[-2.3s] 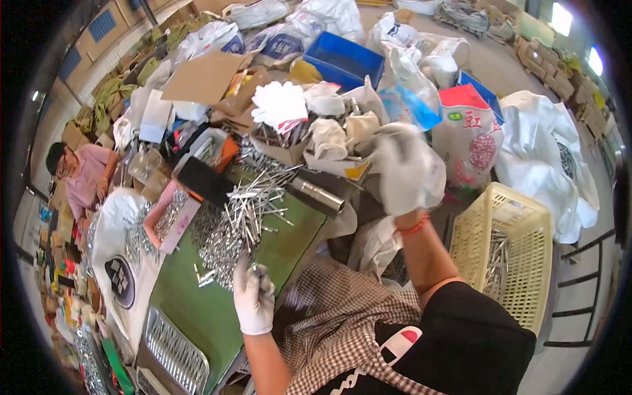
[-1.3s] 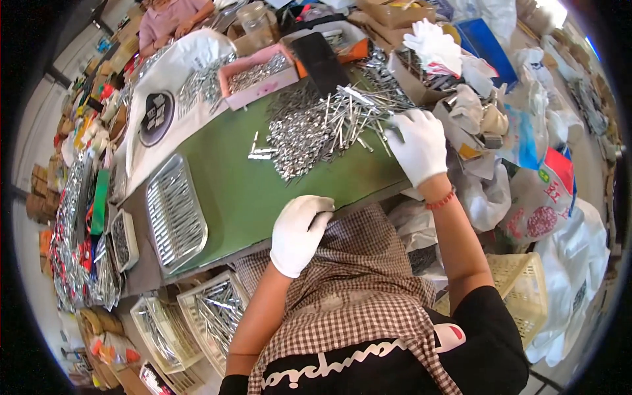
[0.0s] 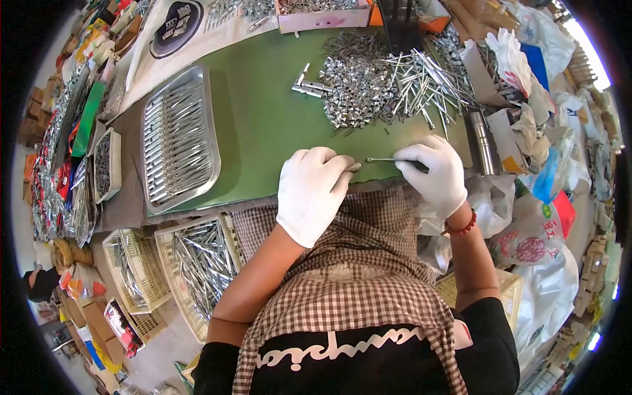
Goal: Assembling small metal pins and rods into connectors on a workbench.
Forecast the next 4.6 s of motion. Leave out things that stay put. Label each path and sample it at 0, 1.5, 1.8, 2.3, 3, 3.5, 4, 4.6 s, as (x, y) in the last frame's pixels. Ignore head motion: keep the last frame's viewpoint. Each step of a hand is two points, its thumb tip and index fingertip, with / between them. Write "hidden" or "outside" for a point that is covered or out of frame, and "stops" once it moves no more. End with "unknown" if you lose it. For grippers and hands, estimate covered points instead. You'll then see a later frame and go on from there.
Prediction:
cylindrical steel hammering tool: (484, 141) (484, 141) (484, 141) (479, 134) (376, 173) (474, 131) (483, 146) (483, 146)
thin metal rod: (389, 160) hidden hidden (383, 156) (390, 149) (382, 159) (166, 103) hidden
left hand: (345, 173)/(348, 166) (346, 175)/(345, 165) (339, 175)/(340, 165) (347, 172)/(347, 163) (349, 169)/(346, 162) (355, 166)/(350, 166) (156, 112)/(155, 108) (163, 93)/(167, 88)
right hand: (402, 163)/(401, 159) (364, 163)/(358, 156) (359, 172)/(357, 164) (469, 142)/(484, 118) (372, 192)/(387, 145) (470, 132)/(479, 114) (442, 101)/(450, 101) (475, 125)/(476, 117)

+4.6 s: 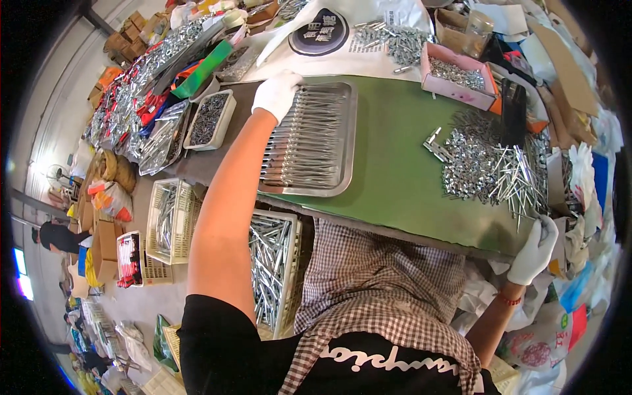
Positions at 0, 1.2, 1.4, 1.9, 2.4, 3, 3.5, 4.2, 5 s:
cylindrical steel hammering tool: (541, 243) (541, 243) (541, 243) (541, 243) (541, 243) (541, 243) (541, 243) (543, 236) (470, 249)
short silver connector sleeve: (433, 136) (450, 133) (453, 133) (447, 225) (450, 225) (453, 228) (454, 228) (456, 228) (450, 227)
thin metal rod: hidden (478, 217) (472, 219) (464, 227) (461, 227) (476, 229) (478, 229) stops
left hand: (297, 87)/(300, 84) (429, 133)/(428, 127) (457, 145)/(455, 135) (443, 229)/(447, 223) stops
right hand: (539, 223)/(542, 216) (483, 227)/(484, 214) (478, 231)/(478, 218) (471, 231)/(471, 226) (469, 230)/(469, 224) (484, 207)/(486, 204) (468, 226)/(465, 222) (536, 238)/(551, 223) (457, 265)/(478, 230)

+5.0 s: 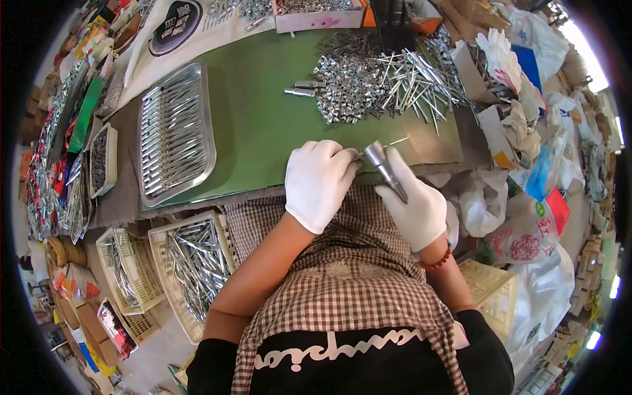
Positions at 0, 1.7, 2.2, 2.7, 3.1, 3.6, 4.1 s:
cylindrical steel hammering tool: (386, 171) (475, 130) stops
left hand: (352, 163)/(353, 154) (153, 181)/(155, 170) (153, 86)/(159, 80) (158, 94)/(156, 88) (151, 142)/(154, 135) (147, 170)/(155, 161) (129, 174)/(133, 158)
right hand: (384, 193)/(390, 148) (411, 131)/(409, 121) (407, 138)/(404, 125) (409, 137)/(405, 124) (411, 134)/(408, 123) (409, 131)/(406, 122) (406, 134)/(402, 123)

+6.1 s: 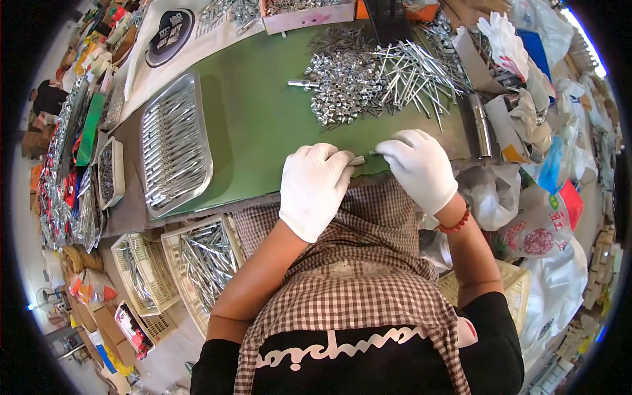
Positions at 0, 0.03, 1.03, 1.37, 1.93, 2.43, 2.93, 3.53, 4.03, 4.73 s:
cylindrical steel hammering tool: (481, 125) (481, 125) (481, 125) (481, 125) (481, 125) (481, 125) (481, 125) (380, 167) (473, 131) hidden
thin metal rod: (376, 152) (376, 153) (384, 152) (383, 152) (376, 154) (370, 156) (379, 150) (390, 143) (392, 144) hidden
left hand: (348, 169)/(348, 160) (348, 170)/(348, 161) (349, 171)/(351, 159) (349, 171)/(351, 159) (349, 172)/(346, 164) (348, 170)/(345, 161) (350, 167)/(351, 154) (351, 170)/(349, 162) (360, 166)/(358, 159) (139, 160)/(136, 152)
right hand: (388, 156)/(383, 149) (388, 156)/(383, 150) (389, 117)/(387, 115) (386, 120)/(384, 118) (370, 160)/(364, 151) (367, 162)/(366, 151) (379, 161)/(369, 147) (390, 196)/(384, 154) (464, 146)/(480, 121) (427, 78)/(422, 71)

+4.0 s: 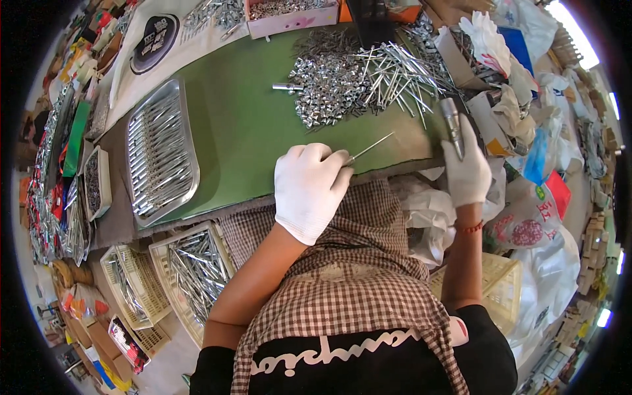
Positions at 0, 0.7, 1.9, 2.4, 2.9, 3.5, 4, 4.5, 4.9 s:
short silver connector sleeve: (285, 87) (285, 87) (285, 87) (285, 87) (285, 87) hidden hidden (332, 164) (335, 167)
left hand: (344, 168)/(342, 162) (123, 171)/(120, 163) (163, 164)/(164, 156) (264, 161)/(267, 147) (268, 163)/(271, 152) (273, 91)/(278, 84) (288, 129)/(287, 125) (330, 169)/(329, 160) (330, 173)/(328, 169)
right hand: (447, 143)/(461, 118) (407, 79)/(402, 72) (444, 89)/(433, 83) (545, 168)/(541, 168) (481, 116)/(482, 109) (423, 75)/(429, 72) (431, 79)/(429, 70) (383, 159)/(382, 155) (384, 154)/(382, 149)

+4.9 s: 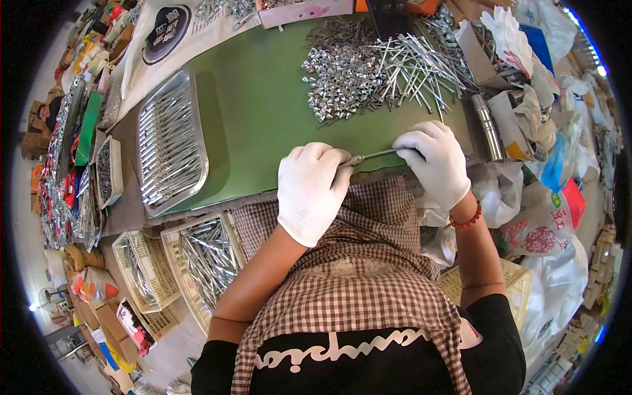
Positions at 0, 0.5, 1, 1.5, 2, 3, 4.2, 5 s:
cylindrical steel hammering tool: (488, 127) (488, 127) (488, 127) (488, 127) (460, 128) (464, 133) hidden (484, 130)
left hand: (347, 167)/(344, 163) (350, 166)/(347, 159) (351, 165)/(347, 157) (345, 164)/(343, 155) (348, 163)/(345, 158) (355, 161)/(355, 152) (148, 171)/(153, 163) (265, 11)/(260, 5)
right hand: (403, 150)/(401, 145) (387, 105)/(386, 103) (380, 155)/(370, 151) (363, 167)/(362, 161) (449, 141)/(466, 105) (449, 147)/(473, 118) (456, 101)/(452, 95) (428, 135)/(425, 124)

